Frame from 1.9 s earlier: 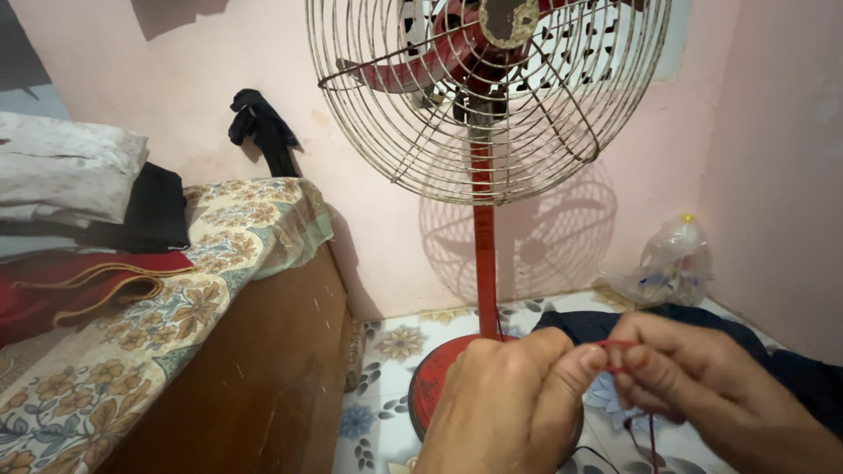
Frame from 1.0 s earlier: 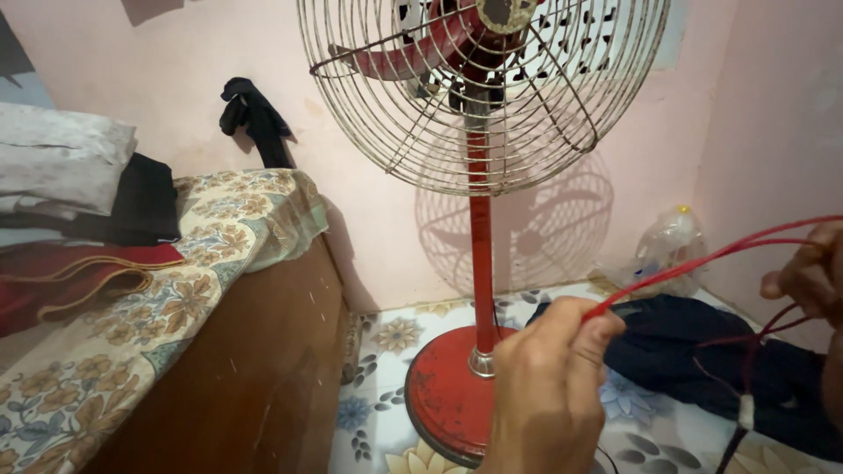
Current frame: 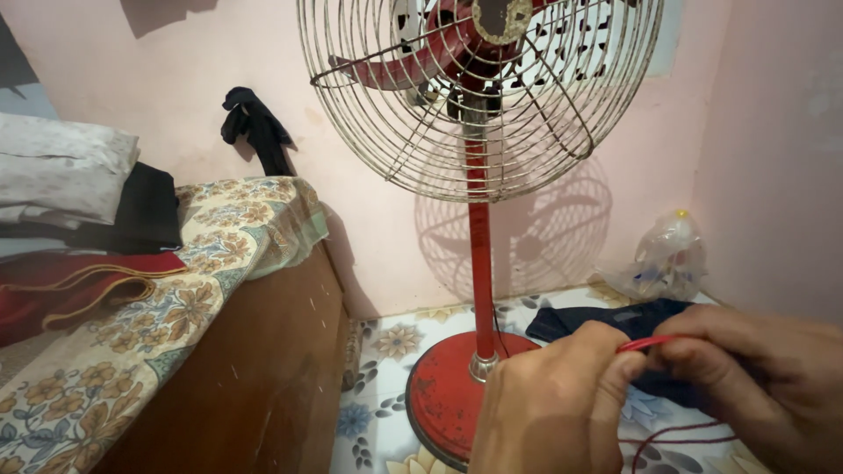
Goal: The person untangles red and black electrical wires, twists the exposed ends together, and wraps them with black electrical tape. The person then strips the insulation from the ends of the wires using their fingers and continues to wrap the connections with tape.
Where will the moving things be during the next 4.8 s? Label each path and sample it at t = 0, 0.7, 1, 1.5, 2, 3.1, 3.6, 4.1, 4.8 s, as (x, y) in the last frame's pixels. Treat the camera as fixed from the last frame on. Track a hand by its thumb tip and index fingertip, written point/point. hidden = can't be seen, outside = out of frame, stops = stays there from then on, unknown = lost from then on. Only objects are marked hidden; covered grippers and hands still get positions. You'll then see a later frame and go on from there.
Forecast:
red electrical wire: (643, 344) (708, 274) (664, 298) (635, 348) (686, 277) (648, 330) (639, 345) (668, 314) (612, 343)
left hand: (635, 357)/(613, 360) (597, 331)/(586, 334) (597, 342)/(583, 349) (637, 358)/(620, 355) (617, 356)/(604, 338) (625, 362)/(610, 354) (630, 352)/(620, 341) (626, 357)/(613, 345) (600, 355)/(598, 341)
right hand: (680, 339)/(666, 343) (786, 269)/(770, 278) (749, 278)/(735, 257) (665, 346)/(650, 323) (803, 262)/(791, 269) (703, 323)/(700, 305) (662, 348)/(647, 334) (746, 294)/(728, 288) (626, 356)/(623, 328)

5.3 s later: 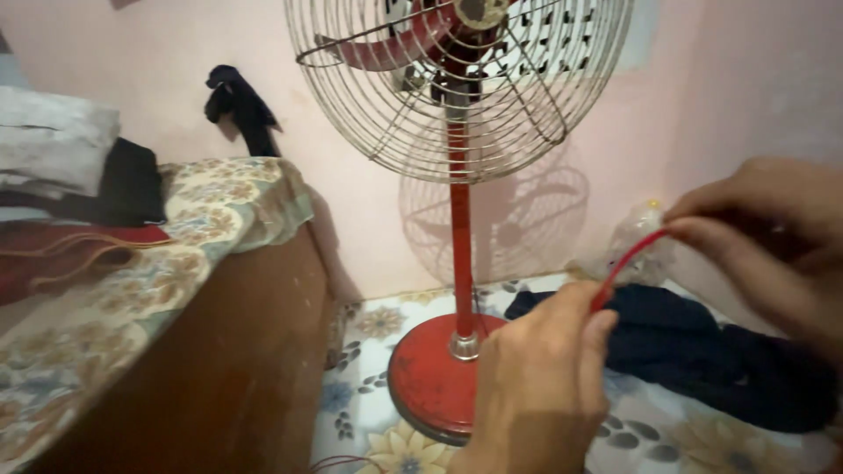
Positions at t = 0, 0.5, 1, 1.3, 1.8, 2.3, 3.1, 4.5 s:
red electrical wire: (626, 258) (614, 329) (627, 304) (593, 277) (557, 318) (533, 316) (521, 309) (526, 325)
left hand: (607, 315)/(599, 294) (603, 350)/(601, 328) (581, 352)/(571, 328) (521, 320)/(514, 301) (534, 326)/(527, 309) (514, 318)/(513, 306) (505, 314)/(490, 306) (519, 327)/(492, 321)
right hand: (673, 226)/(670, 220) (649, 325)/(629, 303) (698, 283)/(693, 275) (690, 275)/(675, 242) (588, 317)/(568, 291) (556, 316)/(544, 290) (573, 310)/(555, 293) (574, 325)/(570, 321)

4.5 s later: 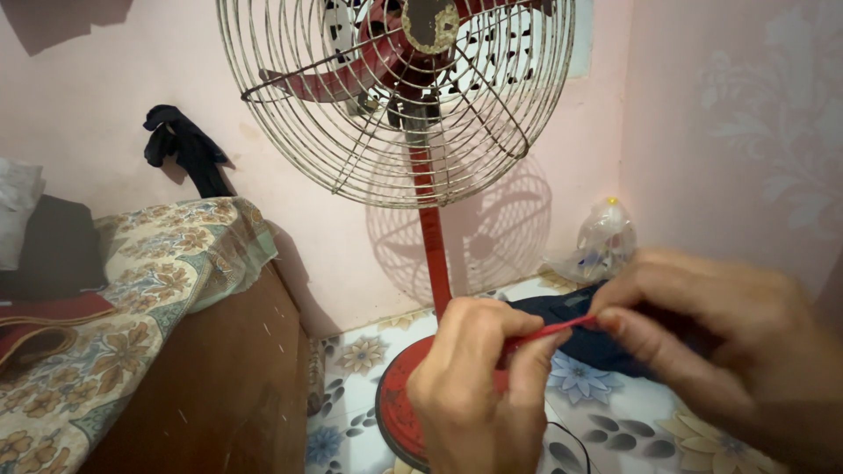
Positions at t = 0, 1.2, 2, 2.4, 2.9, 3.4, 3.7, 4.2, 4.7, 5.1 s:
red electrical wire: (560, 327) (593, 323) (598, 310) (594, 333) (577, 289) (530, 290) (493, 287) (554, 218) (571, 255) (593, 287)
left hand: (555, 329)/(527, 325) (585, 332)/(576, 338) (570, 331)/(556, 327) (594, 338)/(576, 333) (537, 321)/(529, 307) (521, 307)/(515, 291) (502, 295)/(488, 284) (507, 310)/(488, 276) (533, 311)/(529, 277) (554, 323)/(553, 311)
right hand: (611, 321)/(604, 317) (611, 324)/(595, 297) (625, 299)/(603, 269) (609, 324)/(599, 297) (652, 273)/(640, 252) (565, 313)/(544, 272) (537, 294)/(520, 264) (616, 184)/(595, 174) (601, 239)/(580, 218) (597, 278)/(583, 248)

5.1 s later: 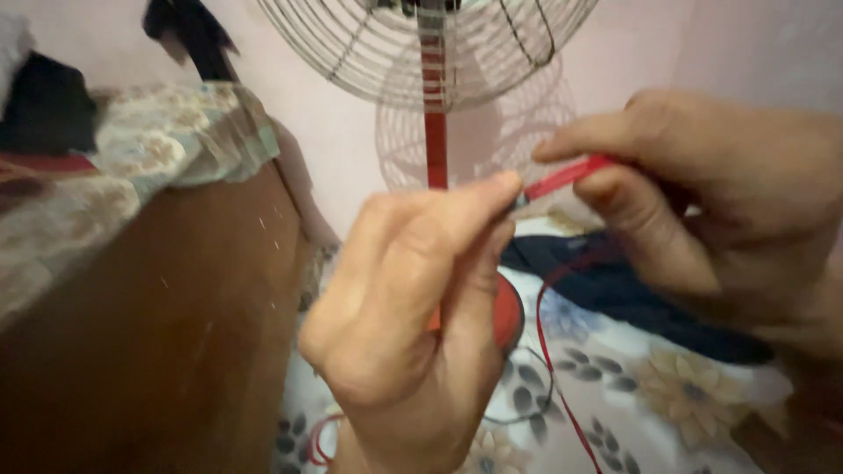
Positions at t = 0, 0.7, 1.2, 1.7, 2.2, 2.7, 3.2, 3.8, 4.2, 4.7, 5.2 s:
red electrical wire: (560, 178) (545, 194) (570, 103) (546, 198) (532, 214) (536, 241) (540, 230) (575, 189) (569, 227) (600, 147) (678, 87)
left hand: (505, 206)/(498, 181) (517, 227)/(507, 198) (552, 275)/(530, 180) (565, 298)/(564, 212) (510, 256)/(510, 236) (516, 256)/(515, 221) (519, 271)/(512, 232) (536, 278)/(535, 190) (531, 271)/(544, 215) (571, 310)/(569, 210) (694, 287)/(701, 139)
right hand: (571, 175)/(565, 145) (548, 198)/(552, 159) (657, 84)/(674, 62) (592, 165)/(612, 132) (585, 207)/(587, 164) (578, 248)/(561, 203) (603, 209)/(587, 196) (664, 157)/(645, 149) (627, 233)/(607, 210) (670, 114)/(666, 109) (780, 30)/(762, 50)

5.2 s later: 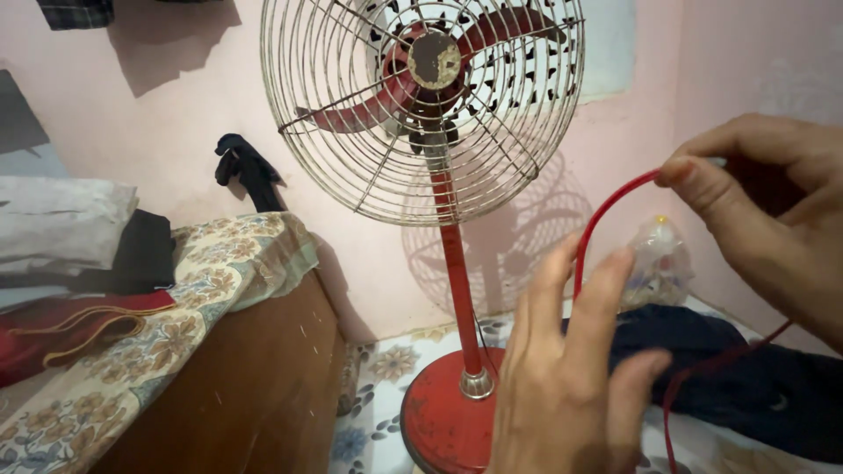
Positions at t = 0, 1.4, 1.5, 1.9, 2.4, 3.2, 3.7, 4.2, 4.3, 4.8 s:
red electrical wire: (606, 207) (536, 249) (528, 251) (519, 269) (563, 246) (539, 233) (620, 229) (576, 259) (608, 225) (527, 288)
left hand: (649, 362)/(614, 254) (542, 353)/(527, 270) (538, 359)/(519, 273) (535, 351)/(513, 269) (571, 381)/(546, 289) (551, 348)/(510, 265) (608, 369)/(571, 281) (608, 404)/(562, 308) (596, 397)/(550, 306) (558, 370)/(523, 305)
right hand: (674, 160)/(672, 169) (559, 234)/(564, 214) (552, 237)/(553, 218) (534, 277)/(524, 254) (593, 232)/(591, 226) (595, 233)/(590, 214) (682, 221)/(673, 207) unknown

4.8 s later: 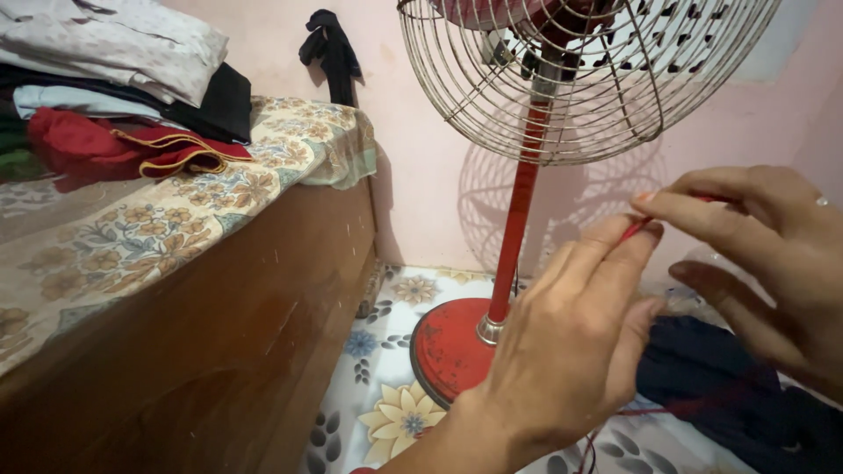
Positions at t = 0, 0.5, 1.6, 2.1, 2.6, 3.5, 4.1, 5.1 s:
red electrical wire: (636, 228) (649, 247) (625, 273) (625, 271) (618, 290) (624, 290) stops
left hand: (652, 309)/(641, 237) (669, 322)/(661, 249) (617, 294)/(620, 274) (607, 284)/(600, 270) (618, 302)/(604, 300) (623, 301)/(607, 305) (621, 299)/(610, 303) (618, 298)/(610, 298)
right hand: (682, 269)/(646, 191) (681, 267)/(653, 213) (653, 288)/(636, 267) (655, 277)/(645, 258) (642, 284)/(647, 269) (643, 295)/(638, 276) (646, 287)/(644, 276) (639, 307)/(631, 280)

